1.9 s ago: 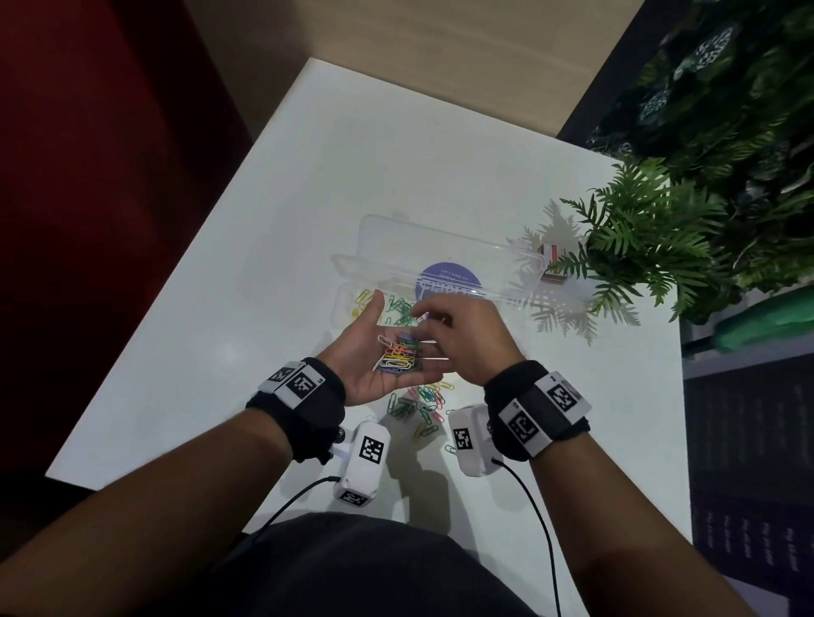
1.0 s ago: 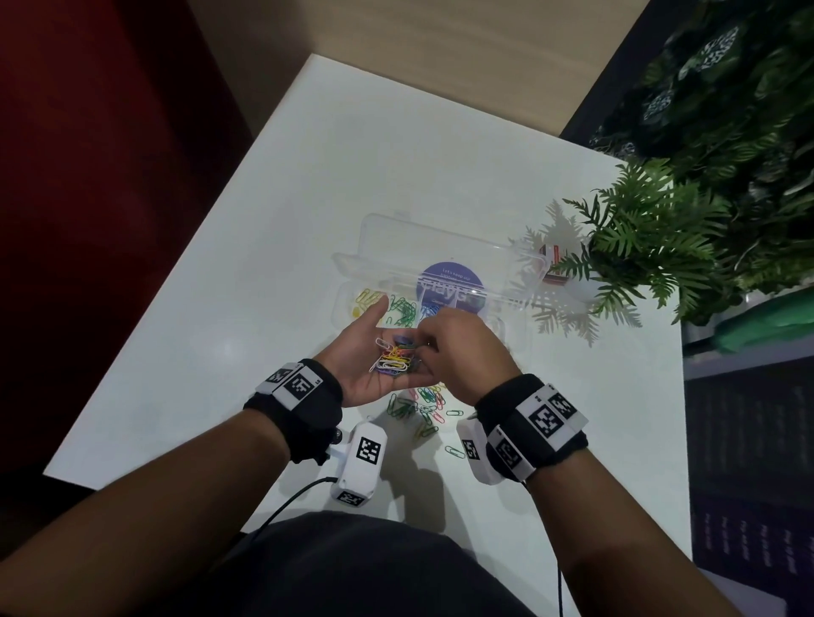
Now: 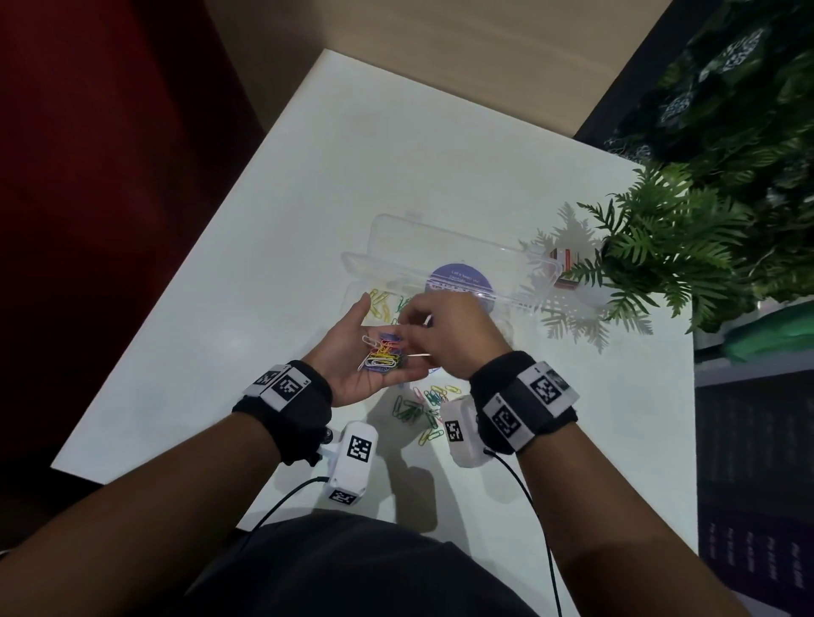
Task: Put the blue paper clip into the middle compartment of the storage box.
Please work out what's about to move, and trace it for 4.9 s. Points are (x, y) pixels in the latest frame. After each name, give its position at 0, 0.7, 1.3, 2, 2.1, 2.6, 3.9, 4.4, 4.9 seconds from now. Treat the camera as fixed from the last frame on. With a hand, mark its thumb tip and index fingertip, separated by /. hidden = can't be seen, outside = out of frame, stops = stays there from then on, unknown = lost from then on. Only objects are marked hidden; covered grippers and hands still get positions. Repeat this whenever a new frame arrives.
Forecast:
handful of mixed-colour paper clips: (384, 352) (384, 359) (391, 356) (347, 352) (358, 350) (383, 361) (377, 369) (386, 362) (392, 361)
left hand: (372, 295)/(430, 334) (382, 295)/(432, 338) (389, 302)/(441, 343) (341, 300)/(392, 329) (351, 298)/(407, 328) (382, 302)/(437, 341) (375, 305)/(432, 343) (378, 303)/(436, 344) (386, 301)/(447, 344)
right hand: (407, 327)/(401, 327) (398, 362)/(401, 365) (412, 352)/(431, 356) (392, 306)/(389, 306) (391, 328)/(384, 327) (408, 344)/(410, 353) (389, 359)/(376, 356) (415, 355)/(410, 350) (424, 354)/(417, 360)

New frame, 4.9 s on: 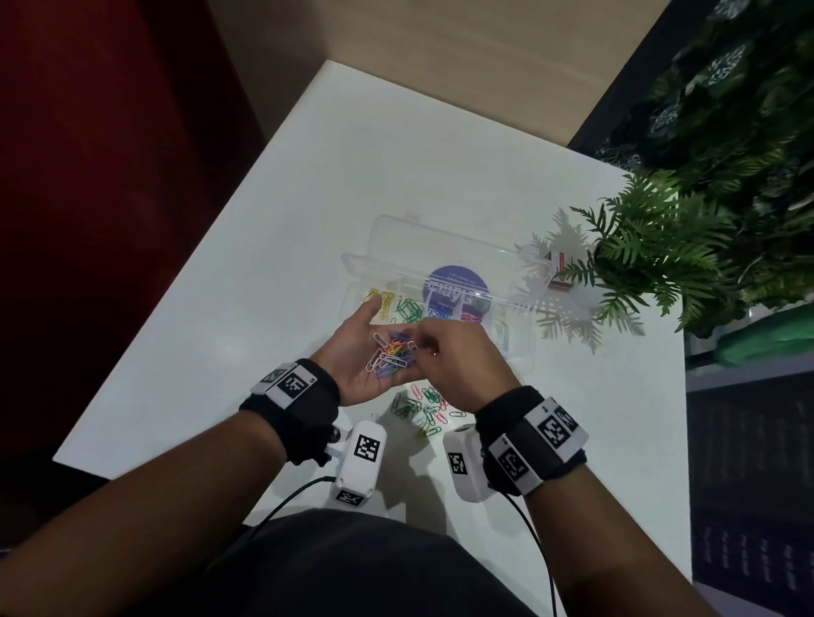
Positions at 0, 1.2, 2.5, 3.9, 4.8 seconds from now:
handful of mixed-colour paper clips: (392, 354) (387, 357) (404, 353) (417, 350) (422, 358)
left hand: (387, 297)/(445, 336) (377, 295)/(432, 334) (394, 291)/(448, 332) (415, 294)/(460, 327) (414, 292)/(469, 340)
right hand: (423, 347)/(416, 353) (394, 342)/(390, 344) (517, 322)/(518, 313) (521, 321)/(513, 318) (460, 342)/(442, 341)

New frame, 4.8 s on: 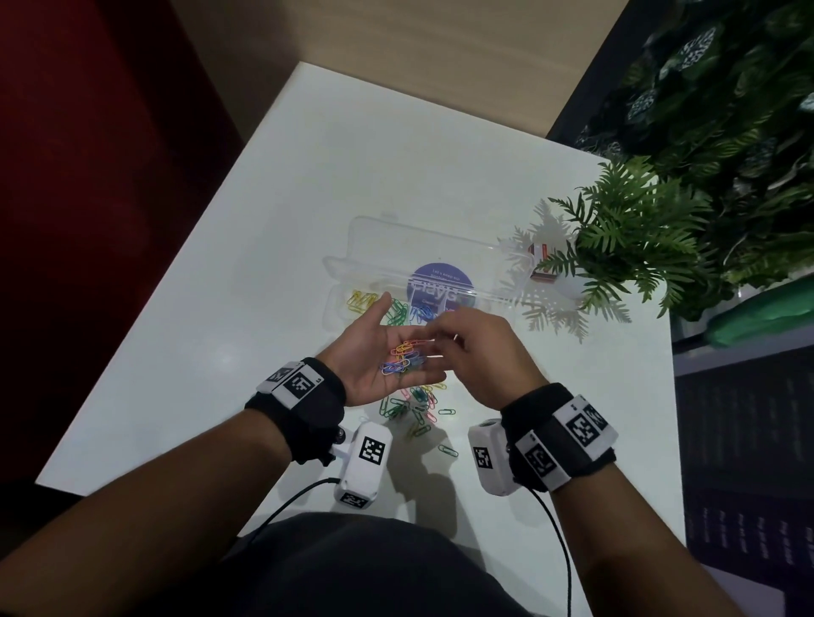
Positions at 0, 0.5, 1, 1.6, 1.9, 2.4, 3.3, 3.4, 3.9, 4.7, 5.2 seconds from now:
handful of mixed-colour paper clips: (403, 359) (397, 361) (392, 370) (396, 364) (374, 360) (348, 354) (379, 373) (380, 370) (380, 371) (378, 352) (388, 351)
left hand: (392, 293)/(449, 337) (393, 300)/(447, 346) (397, 309)/(442, 356) (400, 311)/(445, 356) (377, 306)/(420, 342) (349, 302)/(391, 332) (394, 319)/(428, 355) (395, 321)/(429, 352) (384, 304)/(434, 351) (380, 298)/(424, 330) (390, 293)/(437, 331)
right hand: (440, 340)/(421, 341) (418, 366)/(409, 362) (412, 379)/(406, 377) (430, 365)/(428, 367) (443, 334)/(446, 338) (433, 307)/(431, 308) (399, 354)/(399, 356) (410, 349)/(412, 357) (396, 355)/(381, 353) (473, 311)/(469, 318) (422, 327)/(417, 324)

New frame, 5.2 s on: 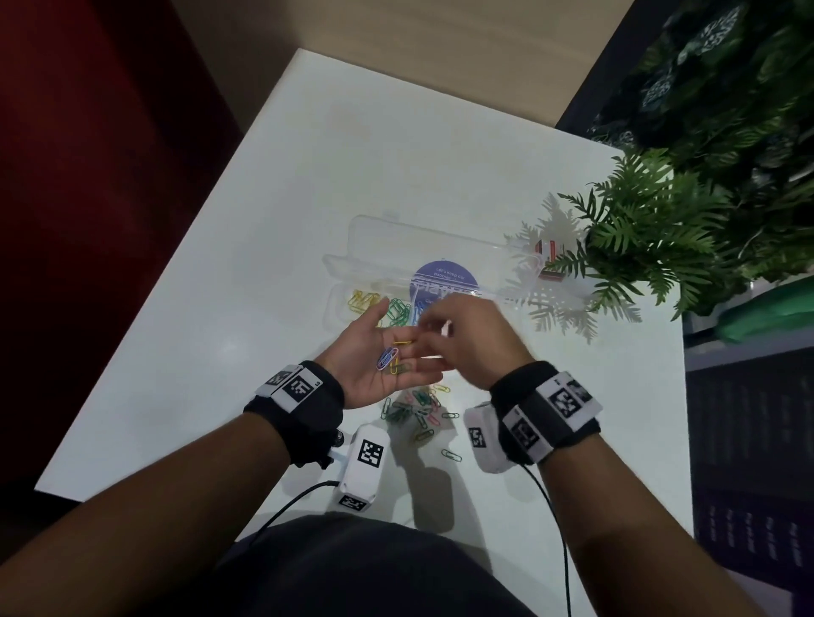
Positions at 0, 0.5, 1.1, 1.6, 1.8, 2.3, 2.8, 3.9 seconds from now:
left hand: (391, 298)/(440, 336) (382, 299)/(437, 328) (382, 301)/(438, 333) (384, 303)/(442, 334) (386, 303)/(440, 331) (402, 317)/(442, 331) (421, 346)/(439, 341) (360, 321)/(362, 327)
right hand: (425, 334)/(419, 330) (412, 367)/(396, 374) (396, 377)/(398, 374) (399, 377)/(404, 388) (390, 374)/(400, 381) (434, 353)/(407, 352) (443, 344)/(436, 353) (433, 311)/(430, 309)

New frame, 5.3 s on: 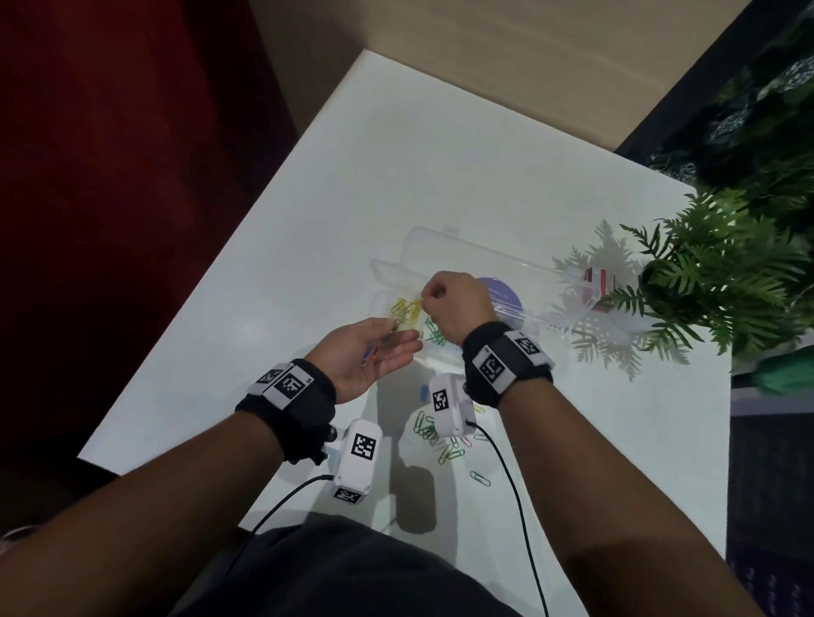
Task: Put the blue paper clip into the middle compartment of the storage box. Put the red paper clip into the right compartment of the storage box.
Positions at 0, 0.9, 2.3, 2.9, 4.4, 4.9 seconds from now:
handful of mixed-colour paper clips: (369, 355) (379, 345) (414, 358) hidden hidden hidden
left hand: (395, 325)/(399, 329) (398, 327)/(417, 310) (416, 298)/(454, 323) (422, 298)/(475, 335) (501, 306)/(522, 335) (454, 353)/(457, 359)
right hand: (429, 299)/(421, 301) (444, 314)/(441, 313) (518, 342)/(516, 343) (444, 365)/(425, 352) (515, 350)/(521, 347) (516, 379)/(519, 376)

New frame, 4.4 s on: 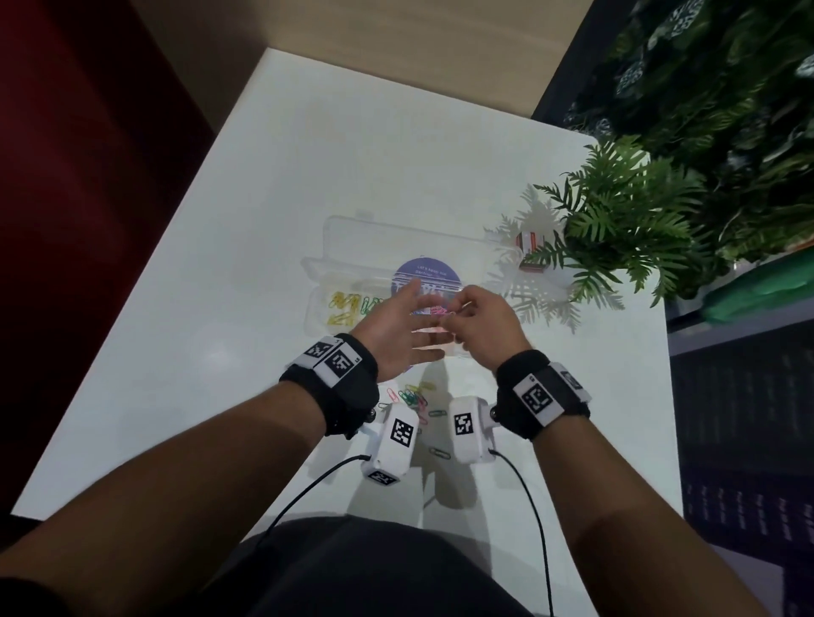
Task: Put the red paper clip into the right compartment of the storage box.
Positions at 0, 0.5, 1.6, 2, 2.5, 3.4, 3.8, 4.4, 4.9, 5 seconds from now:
pile of mostly green paper clips: (408, 398) (408, 398) (408, 398) (403, 401) (397, 410) (395, 405) (395, 403) (375, 392) (365, 395) (358, 392)
left hand: (421, 281)/(448, 306) (389, 336)/(394, 342) (379, 434)/(383, 381) (393, 451)/(404, 389) (402, 465)/(385, 382) (391, 412)/(394, 379) (385, 416)/(396, 394) (384, 383)/(384, 385) (370, 377)/(386, 379) (366, 375)/(380, 383)
right hand: (445, 322)/(449, 317) (455, 351)/(457, 347) (436, 432)/(439, 404) (409, 439)/(408, 413) (405, 446)/(398, 382) (398, 421)/(392, 404) (406, 415)/(394, 400) (386, 398)/(366, 392) (376, 386)/(358, 387) (391, 377)/(381, 371)

